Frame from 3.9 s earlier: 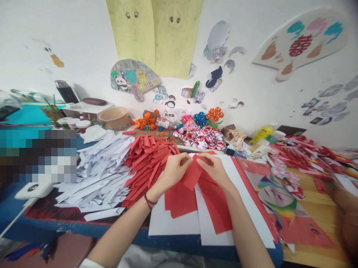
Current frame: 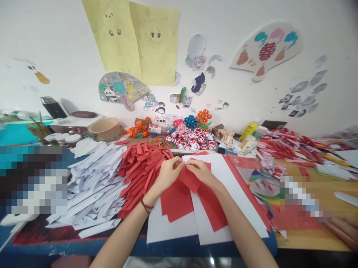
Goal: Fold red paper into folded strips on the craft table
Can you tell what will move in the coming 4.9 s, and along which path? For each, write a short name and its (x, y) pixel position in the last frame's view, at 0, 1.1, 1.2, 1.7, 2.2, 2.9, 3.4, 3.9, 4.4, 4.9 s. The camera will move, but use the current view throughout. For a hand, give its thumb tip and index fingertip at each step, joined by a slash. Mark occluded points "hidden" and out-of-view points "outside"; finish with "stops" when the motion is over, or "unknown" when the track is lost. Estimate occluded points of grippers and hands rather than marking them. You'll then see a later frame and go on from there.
small red paper sheet: (190, 178) (181, 167) (176, 161) (181, 165) (184, 168) (189, 156) stops
left hand: (184, 163)/(183, 167) (173, 153)/(175, 154) (166, 150)/(168, 151) (173, 153)/(174, 153) (177, 156)/(177, 157) (180, 157)/(178, 159) (184, 166)/(185, 152) (187, 167)/(186, 155) stops
right hand: (188, 166)/(189, 172) (194, 168)/(197, 173) (195, 166)/(199, 172) (183, 174)/(182, 153) (179, 178)/(181, 154) (193, 157)/(190, 167) (191, 158)/(191, 166) stops

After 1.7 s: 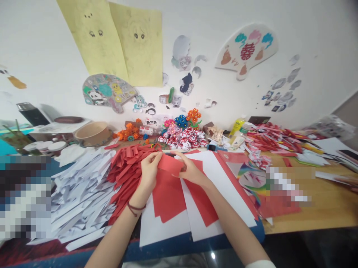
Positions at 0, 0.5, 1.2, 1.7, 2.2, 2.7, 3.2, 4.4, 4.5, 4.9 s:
small red paper sheet: (171, 165) (174, 168) (179, 156) stops
left hand: (162, 154)/(164, 154) (166, 157)/(167, 157) (169, 157)/(169, 160) (175, 165)/(175, 152) (178, 167)/(177, 154) (178, 167)/(177, 155) (177, 167)/(177, 156) (174, 163)/(175, 157) stops
right hand: (173, 174)/(171, 153) (169, 178)/(171, 154) (182, 156)/(181, 166) (181, 157)/(181, 165) (181, 158)/(182, 167) (180, 159)/(182, 166) (180, 158)/(182, 165) (204, 161)/(201, 157) unknown

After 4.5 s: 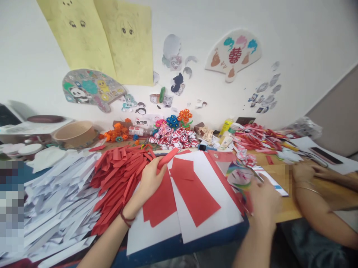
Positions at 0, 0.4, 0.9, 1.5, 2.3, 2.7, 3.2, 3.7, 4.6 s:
small red paper sheet: (168, 158) (168, 160) (161, 155) (166, 155) (160, 160) (159, 159) (162, 156) (164, 161) (170, 165)
left hand: (164, 165)/(165, 159) (166, 165)/(167, 160) (161, 162)/(161, 158) (157, 166)/(160, 155) (152, 156)/(145, 168) (153, 160)/(149, 149) (162, 165)/(160, 153) (161, 164)/(162, 160) (162, 165)/(161, 173)

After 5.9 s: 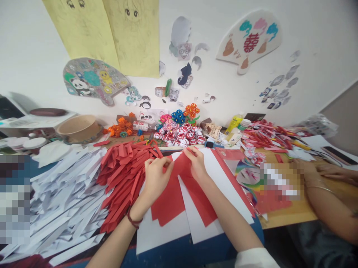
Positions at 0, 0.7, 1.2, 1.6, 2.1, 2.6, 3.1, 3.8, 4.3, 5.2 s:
small red paper sheet: (179, 163) (175, 169) (175, 169) (182, 163) (170, 166) (172, 160) (173, 170) (176, 175) (175, 174) (171, 169)
left hand: (172, 163)/(172, 167) (172, 163)/(173, 167) (168, 168)/(168, 173) (167, 163)/(169, 165) (160, 158)/(163, 158) (163, 157)/(163, 162) (168, 163)/(167, 168) (169, 162)/(173, 164) (169, 162)/(172, 162) (161, 157)/(164, 156)
right hand: (185, 150)/(185, 153) (175, 158)/(178, 163) (179, 157)/(180, 161) (189, 149)/(191, 152) (178, 156)/(180, 158) (181, 153)/(182, 155) (174, 161)/(172, 163) (175, 163)/(176, 168) (177, 164)/(179, 169) (183, 166)/(183, 169)

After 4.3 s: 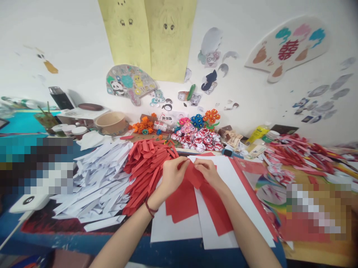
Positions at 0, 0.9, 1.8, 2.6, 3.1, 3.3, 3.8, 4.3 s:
small red paper sheet: (193, 175) (189, 169) (189, 170) (190, 168) (187, 167) (188, 169) (183, 162) (187, 161)
left hand: (188, 162)/(191, 163) (182, 156)/(184, 156) (190, 166)/(192, 164) (182, 164)/(190, 161) (184, 160)/(186, 158) (184, 161)/(187, 159) (179, 158)/(181, 155) (191, 165)/(187, 151)
right hand: (196, 166)/(197, 171) (201, 168)/(200, 172) (196, 165)/(195, 169) (198, 169)/(199, 173) (195, 166)/(195, 170) (195, 169)/(195, 172) (194, 164)/(194, 151) (189, 169)/(189, 156)

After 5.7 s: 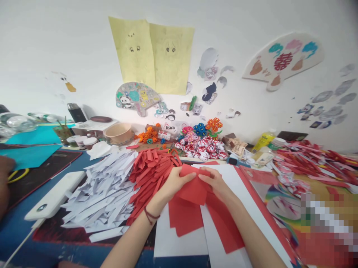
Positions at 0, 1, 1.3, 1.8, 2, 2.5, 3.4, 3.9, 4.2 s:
small red paper sheet: (192, 185) (192, 196) (196, 197) (197, 192) (194, 186) (195, 189) stops

